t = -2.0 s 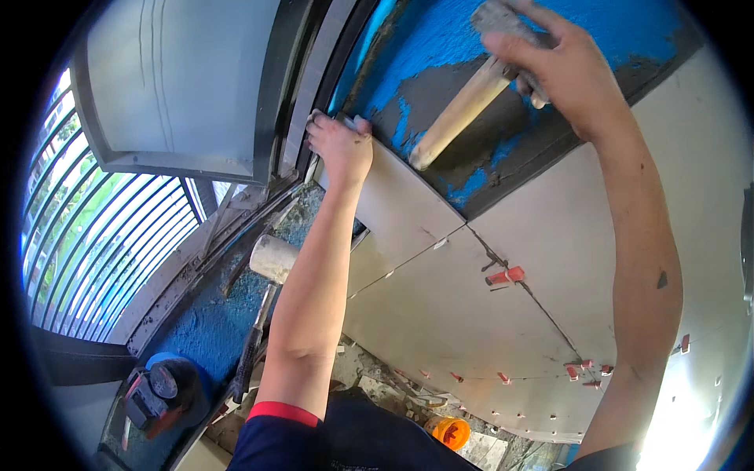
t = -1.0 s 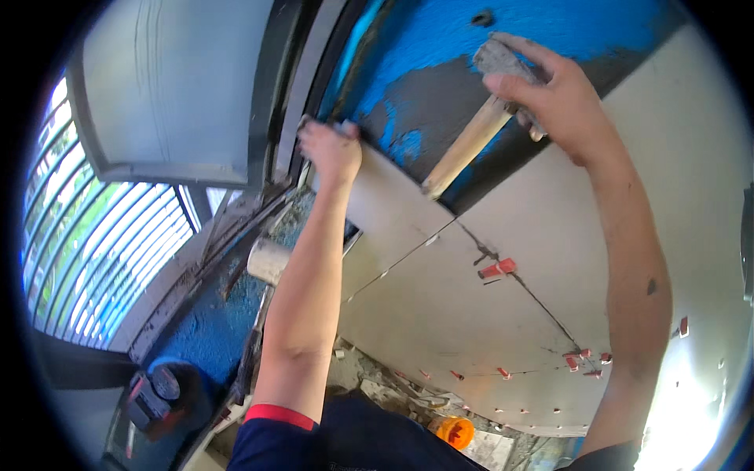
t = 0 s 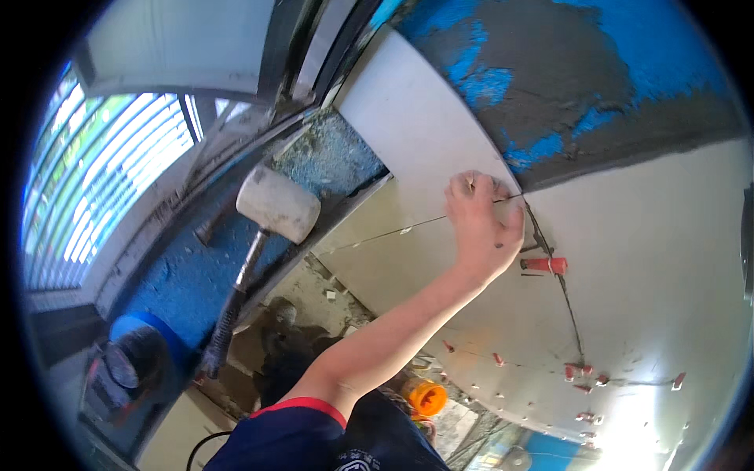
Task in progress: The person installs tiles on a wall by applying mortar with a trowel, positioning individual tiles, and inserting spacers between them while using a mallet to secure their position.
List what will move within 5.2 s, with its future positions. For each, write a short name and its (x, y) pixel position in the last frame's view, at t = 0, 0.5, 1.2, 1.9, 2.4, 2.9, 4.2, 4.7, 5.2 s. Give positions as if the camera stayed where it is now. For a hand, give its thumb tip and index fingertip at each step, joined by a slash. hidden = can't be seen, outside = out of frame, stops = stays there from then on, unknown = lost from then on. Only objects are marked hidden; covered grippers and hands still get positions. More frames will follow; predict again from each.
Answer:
hammer with wooden handle: hidden hidden (442, 421) (642, 298) (540, 154) (547, 145) (603, 148) (576, 173) (632, 263)
left hand: (517, 204)/(501, 194) (449, 232)/(455, 227) (512, 182)/(517, 168) (512, 190)/(522, 174) (506, 191)/(515, 174) (505, 191)/(516, 169) (508, 193)/(510, 184) (504, 193)/(508, 186) (483, 200)/(518, 184)
right hand: (419, 426)/(420, 428) (445, 421)/(446, 421) (446, 419)/(449, 420) (626, 403)/(654, 367) (588, 202)/(592, 175) (597, 183)/(588, 161) (646, 212)/(642, 186) (637, 220)/(632, 197) (659, 333)/(663, 315)

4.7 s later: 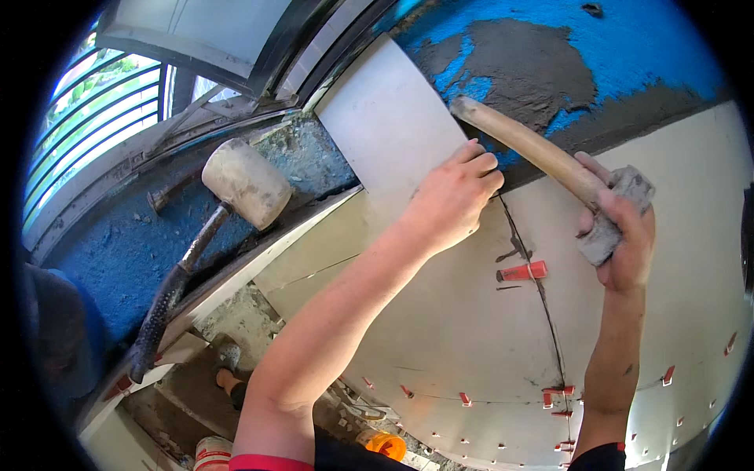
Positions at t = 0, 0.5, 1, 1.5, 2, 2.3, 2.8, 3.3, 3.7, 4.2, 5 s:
hammer with wooden handle: (556, 162) (611, 257) (597, 318) (629, 241) (607, 69) (550, 65) (554, 75) (547, 68) (556, 80) (568, 91) (570, 107)
left hand: (480, 202)/(486, 192) (459, 209)/(494, 191) (482, 175)/(492, 150) (480, 176)/(488, 151) (470, 187)/(484, 154) (473, 194)/(485, 160) (450, 231)/(457, 196) (408, 233)/(380, 245) (411, 238)/(377, 250) (408, 238)/(374, 251) (415, 193)/(398, 192)
right hand: (618, 191)/(607, 179) (650, 314)/(650, 299) (619, 371)/(614, 363) (662, 329)/(656, 293) (687, 72)/(663, 55) (601, 13)/(589, 26) (594, 21)/(587, 38) (588, 17)/(580, 35) (592, 21)/(588, 39) (601, 31)/(598, 46) (599, 49)/(602, 54)

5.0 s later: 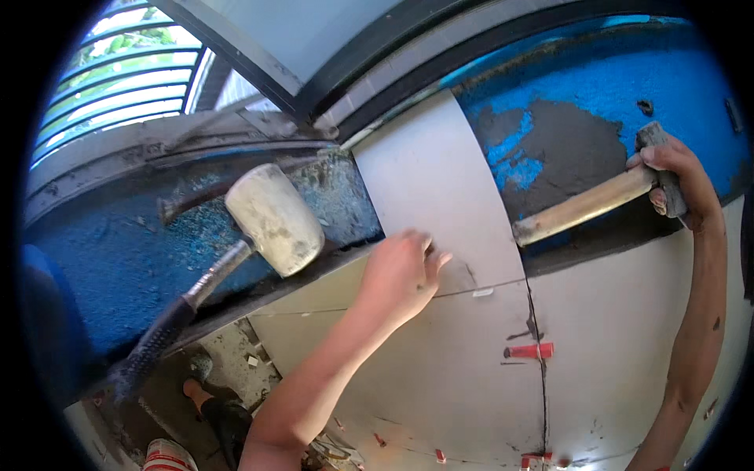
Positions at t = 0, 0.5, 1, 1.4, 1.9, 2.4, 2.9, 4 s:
hammer with wooden handle: (606, 197) (601, 191) (606, 185) (609, 188) (608, 190) (601, 420) outside hidden
left hand: (437, 257)/(419, 253) (468, 123)/(437, 89) (473, 120)/(443, 84) (474, 121)/(447, 86) (470, 118)/(439, 82) (480, 197)/(473, 151) (492, 273)/(506, 247) (544, 179)/(520, 160)
right hand: (647, 147)/(645, 149) (644, 147)/(635, 151) (655, 140)/(640, 149) (652, 142)/(641, 153) (655, 142)/(643, 154) (625, 420)/(631, 387) outside outside

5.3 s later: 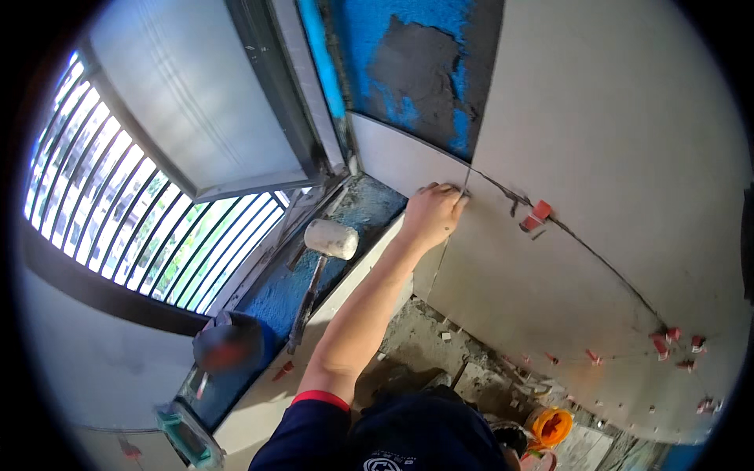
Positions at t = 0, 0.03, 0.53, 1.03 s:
hammer with wooden handle: hidden hidden (456, 458) (463, 428)
left hand: (466, 200)/(454, 202) (470, 199)/(458, 200) (431, 204)/(421, 203) (427, 226)/(417, 224)
right hand: (498, 441)/(497, 445) (493, 446)/(495, 449) (452, 462)/(458, 460) (450, 429)/(460, 427)

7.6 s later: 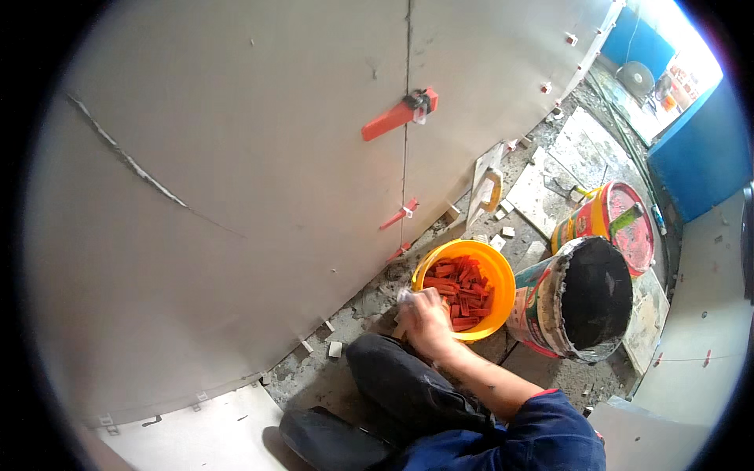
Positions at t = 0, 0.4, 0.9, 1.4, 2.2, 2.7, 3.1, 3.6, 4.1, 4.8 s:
right hand: (406, 309)/(409, 299) (459, 276)/(456, 271) (424, 266)/(430, 273) (456, 242)/(453, 243) unknown

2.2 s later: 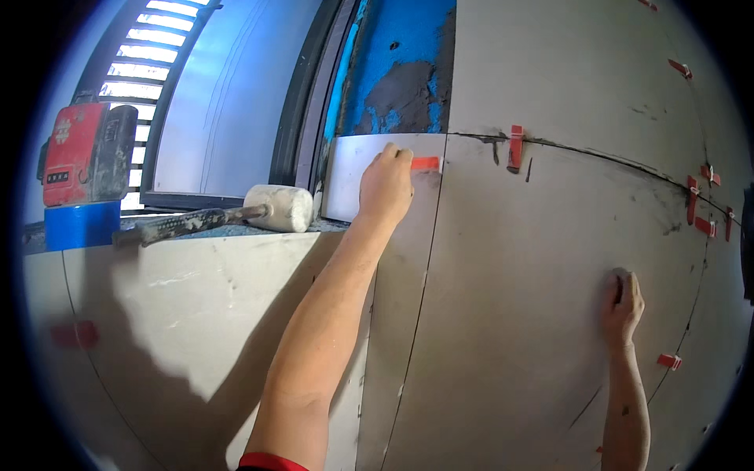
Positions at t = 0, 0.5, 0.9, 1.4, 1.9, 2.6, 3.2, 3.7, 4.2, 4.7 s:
red tile leveling wedge: (423, 164) (427, 164) (446, 164) (443, 165) (454, 167) (453, 166) (453, 166) (453, 166) (453, 166) hidden
left hand: (400, 180)/(408, 159) (404, 169)/(419, 154) (423, 171)/(438, 154) (460, 161)/(419, 173) (449, 152)/(428, 169) (449, 137)/(426, 154) (428, 240)/(414, 245) (426, 188)/(396, 163) (434, 405)/(437, 391) outside
right hand: (616, 277)/(617, 276) (613, 281)/(617, 283) (614, 279)/(616, 281) (612, 284)/(615, 285) (609, 282)/(612, 285) (609, 289)/(614, 288) (610, 284)/(615, 285) (614, 286)/(617, 284) outside outside

